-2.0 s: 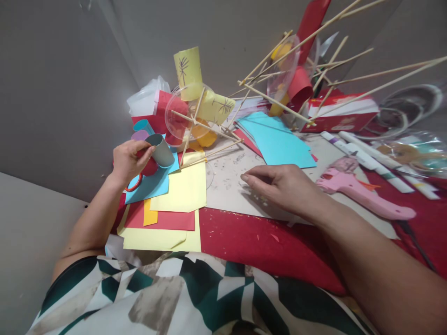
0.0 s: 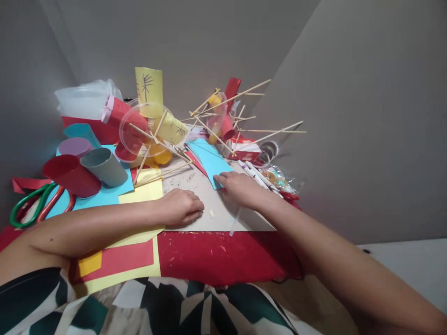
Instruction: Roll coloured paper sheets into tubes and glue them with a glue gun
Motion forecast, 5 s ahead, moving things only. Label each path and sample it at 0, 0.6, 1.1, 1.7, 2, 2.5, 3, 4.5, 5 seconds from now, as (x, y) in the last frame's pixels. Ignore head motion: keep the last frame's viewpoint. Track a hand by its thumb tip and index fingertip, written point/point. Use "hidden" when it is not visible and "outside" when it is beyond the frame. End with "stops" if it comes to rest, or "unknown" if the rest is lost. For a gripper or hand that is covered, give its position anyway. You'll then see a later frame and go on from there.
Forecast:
light blue paper sheet: (210, 161) (208, 159) (210, 157) (208, 150) (208, 150) (211, 146) (211, 147) (220, 156) (247, 153)
stack of grey paper sheets: hidden hidden hidden (206, 154) (205, 153) (209, 147) (209, 150) (210, 166) (210, 166)
right hand: (225, 188)/(217, 181) (222, 183)/(217, 177) (210, 179)/(218, 174) (224, 167)/(223, 166) (224, 166)/(221, 166) (230, 159)/(228, 165) (229, 162)/(229, 161) (233, 163)/(230, 160) (261, 158)/(260, 147)

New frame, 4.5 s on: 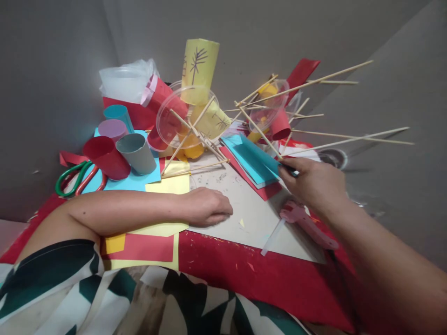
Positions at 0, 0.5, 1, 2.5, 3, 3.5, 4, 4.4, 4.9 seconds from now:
light blue paper sheet: (261, 157) (302, 158) (262, 203) (235, 225) (234, 224) (234, 225) (232, 225) (231, 230) (233, 225)
light blue paper sheet: hidden (251, 160) (251, 160) (256, 143) (257, 150) (261, 142) (243, 146) stops
stack of grey paper sheets: (248, 167) (248, 167) hidden (254, 147) (252, 157) (252, 157) (244, 159) (244, 162) hidden
left hand: (226, 218)/(225, 221) (226, 219)/(228, 220) (249, 192)/(245, 193) (239, 208)/(234, 209) (241, 208)/(235, 211) (238, 206)/(236, 208) (238, 207)/(237, 210) (231, 209)/(230, 211) (238, 208)/(233, 210)
right hand: (280, 168)/(275, 164) (330, 169)/(329, 154) (280, 217)/(280, 216) (279, 168)/(283, 178) (271, 162)/(272, 169) (283, 158)/(278, 163) (260, 175)/(265, 158) (252, 179)/(260, 160) unknown

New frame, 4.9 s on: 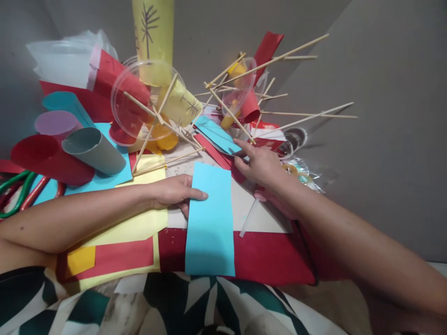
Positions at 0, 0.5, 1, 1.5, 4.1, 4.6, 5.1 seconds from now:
light blue paper sheet: (210, 218) (212, 219) (211, 219) (211, 218) (234, 216) (244, 186) (243, 159)
light blue paper sheet: (216, 136) (216, 134) (216, 129) (233, 127) hidden hidden (403, 223)
left hand: (213, 200)/(209, 203) (213, 200)/(210, 201) (214, 199)/(209, 201) (213, 200)/(209, 202) (219, 191)/(216, 195) (227, 172)/(229, 174) (225, 148)/(226, 147)

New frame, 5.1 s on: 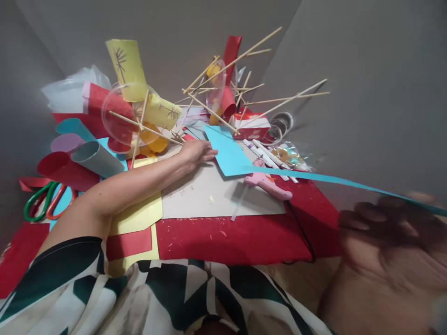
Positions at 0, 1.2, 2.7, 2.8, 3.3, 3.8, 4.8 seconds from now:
light blue paper sheet: (228, 152) (217, 143) (209, 138) (208, 137) (205, 132) (208, 136) (208, 136)
light blue paper sheet: (335, 181) (316, 181) (323, 180) (323, 180) (324, 173) (285, 170) (216, 165)
left hand: (209, 144)/(210, 143) (225, 169)/(220, 164) (234, 167)/(234, 152) (234, 167)/(233, 152) (233, 147)/(234, 139) (226, 152)/(234, 172) (212, 159)/(211, 156)
right hand: (412, 216)/(416, 207) (384, 211)/(384, 199) (398, 208)/(394, 197) (397, 207)/(394, 196) (406, 197)/(411, 191) unknown

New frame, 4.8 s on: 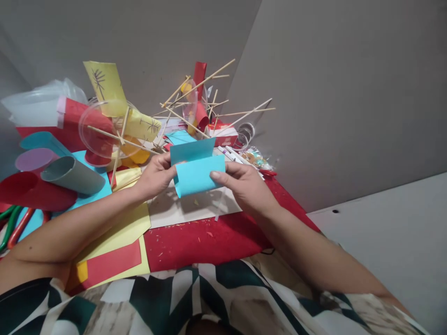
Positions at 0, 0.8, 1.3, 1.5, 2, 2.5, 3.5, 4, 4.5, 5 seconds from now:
light blue paper sheet: (198, 172) (201, 187) (197, 170) (200, 175) (211, 185) (204, 182) (208, 195) (201, 182) (206, 161) (201, 165)
left hand: (193, 167)/(192, 164) (188, 187)/(198, 174) (196, 171)/(183, 176) (201, 177)/(185, 180) (194, 182)/(185, 197) (183, 175)/(176, 190) (178, 192)/(199, 191) (182, 180)/(196, 179) (197, 166)/(189, 173) (191, 164)/(178, 174)
right hand: (210, 174)/(208, 179) (211, 173)/(219, 184) (221, 165)/(221, 154) (212, 178)/(209, 157) (206, 177)/(205, 175) (203, 172)/(202, 170) (236, 160)/(230, 158) (212, 168)/(213, 181) (220, 157)/(221, 177) (215, 158)/(222, 167)

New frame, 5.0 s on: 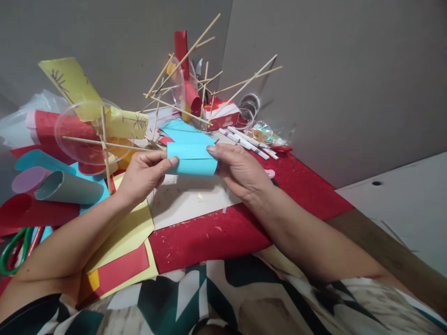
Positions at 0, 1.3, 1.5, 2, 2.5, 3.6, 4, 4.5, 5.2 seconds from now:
light blue paper sheet: (192, 159) (193, 154) (189, 149) (189, 148) (191, 149) (192, 157) (190, 157) (189, 158) (185, 157)
left hand: (180, 160)/(169, 173) (184, 152)/(177, 163) (178, 149)/(172, 159) (180, 150)/(174, 161) (182, 153)/(176, 163) (186, 157)/(183, 164) (186, 157)/(186, 164) (184, 157)/(187, 164) (180, 159)/(185, 168)
right hand: (206, 148)/(217, 157) (214, 136)/(215, 155) (224, 132)/(223, 138) (236, 122)/(227, 147) (225, 131)/(228, 141) (200, 154)/(210, 169) (196, 156)/(210, 172) (199, 155)/(211, 173) (197, 159)/(203, 170)

